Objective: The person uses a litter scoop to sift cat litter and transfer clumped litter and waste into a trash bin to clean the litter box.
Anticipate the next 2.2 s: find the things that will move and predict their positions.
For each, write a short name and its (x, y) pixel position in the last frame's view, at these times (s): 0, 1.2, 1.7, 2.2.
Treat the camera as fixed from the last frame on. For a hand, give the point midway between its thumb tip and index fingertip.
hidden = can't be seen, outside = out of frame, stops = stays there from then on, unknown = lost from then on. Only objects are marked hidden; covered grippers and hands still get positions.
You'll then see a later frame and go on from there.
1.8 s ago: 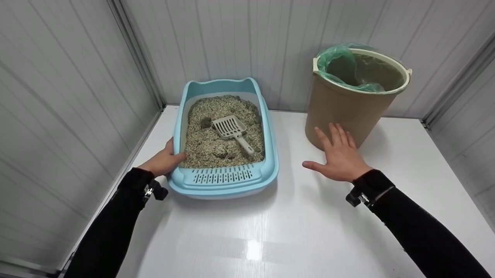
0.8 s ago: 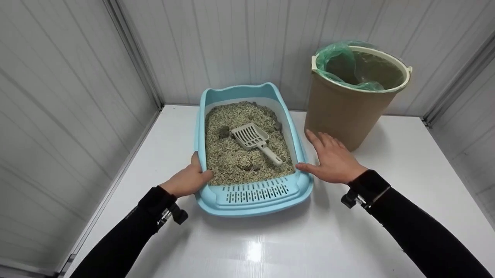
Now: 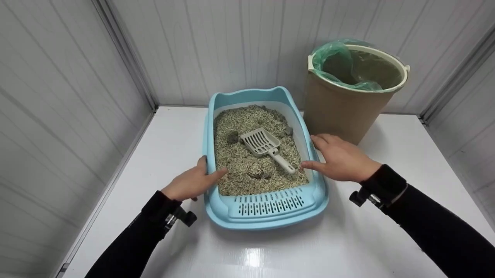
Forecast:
beige slotted litter scoop: (265, 146) (265, 143) (258, 138) hidden
right hand: (302, 150) (278, 156) (271, 141) unknown

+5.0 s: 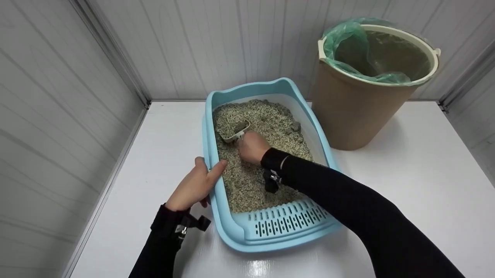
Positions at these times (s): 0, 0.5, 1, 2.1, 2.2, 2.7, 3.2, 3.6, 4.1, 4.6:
beige slotted litter scoop: (234, 130) (238, 126) (243, 124) (256, 125) (256, 128) (260, 122) (258, 122) (260, 121) (258, 124) (259, 126)
large gray litter clump: (241, 127) (246, 125) hidden (264, 124) (264, 128) (267, 122) (255, 126) (259, 122) stops
right hand: (240, 144) (245, 142) (256, 136) (269, 142) (269, 142) (272, 142) (273, 140) (274, 142) stops

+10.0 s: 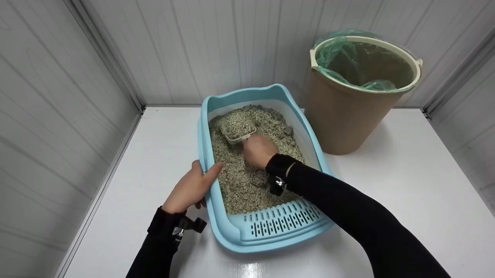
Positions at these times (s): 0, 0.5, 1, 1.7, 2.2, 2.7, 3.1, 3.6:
beige slotted litter scoop: (239, 130) (248, 125) (250, 129) (251, 127) (250, 129) (249, 132) (250, 130) (256, 126)
small gray litter clump: hidden hidden hidden hidden hidden (245, 140) (249, 133) (250, 128)
right hand: (245, 147) (257, 141) (262, 141) (263, 142) (264, 144) (265, 144) (268, 141) (270, 140)

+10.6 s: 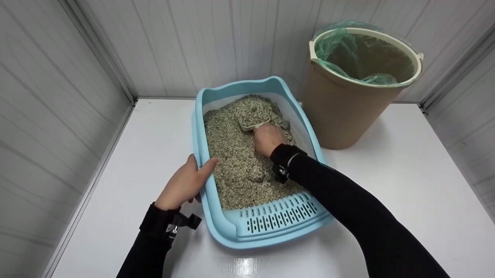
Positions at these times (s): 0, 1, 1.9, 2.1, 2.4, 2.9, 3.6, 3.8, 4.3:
right hand: (255, 136) (257, 131) (264, 131) (265, 132) (268, 131) (269, 131) (270, 135) (271, 134) (272, 130)

